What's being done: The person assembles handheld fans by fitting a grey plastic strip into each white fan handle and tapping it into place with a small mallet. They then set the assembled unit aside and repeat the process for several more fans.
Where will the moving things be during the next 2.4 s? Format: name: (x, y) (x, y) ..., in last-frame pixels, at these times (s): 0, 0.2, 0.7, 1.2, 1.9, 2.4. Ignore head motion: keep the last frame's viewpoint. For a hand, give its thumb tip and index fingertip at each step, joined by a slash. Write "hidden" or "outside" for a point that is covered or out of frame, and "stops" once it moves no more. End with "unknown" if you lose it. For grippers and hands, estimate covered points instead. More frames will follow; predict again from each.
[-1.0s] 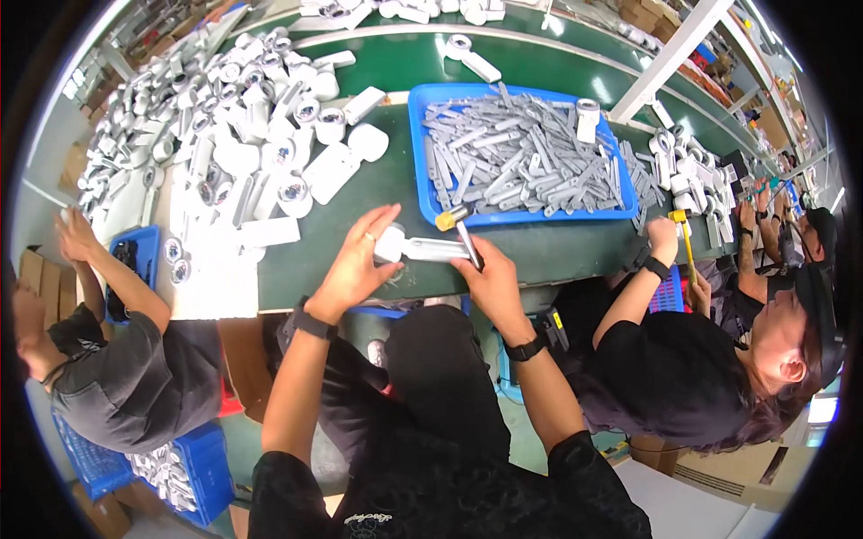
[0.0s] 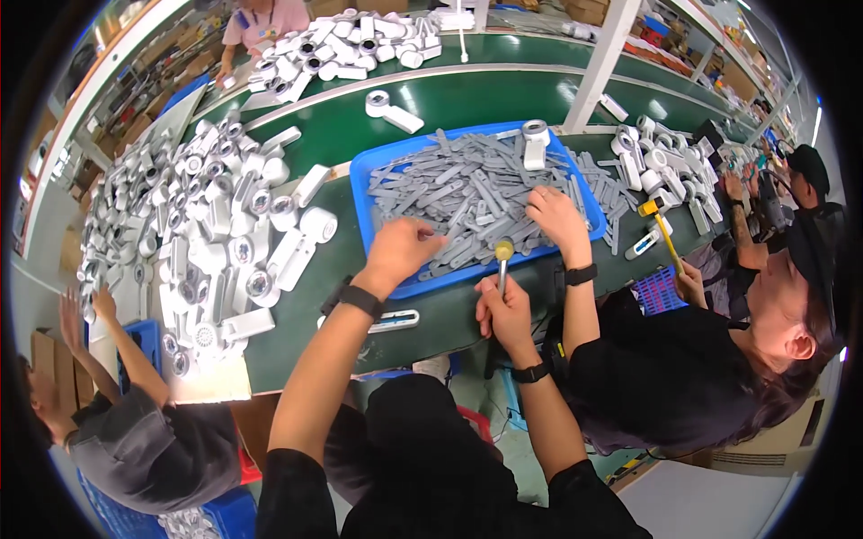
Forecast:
small yellow-headed mallet: (502, 283) (495, 284) (465, 291) (436, 291) (421, 291) (429, 294)
grey plastic strip: hidden hidden (407, 278) (392, 317) stops
left hand: (441, 242)/(428, 238) (442, 239)/(429, 233) (415, 288)/(413, 291) (379, 334)/(362, 308) stops
right hand: (485, 280)/(478, 289) (478, 281)/(471, 291) (437, 294)/(430, 283) (415, 305)/(416, 299) (412, 310)/(415, 307) (412, 305)/(414, 314)

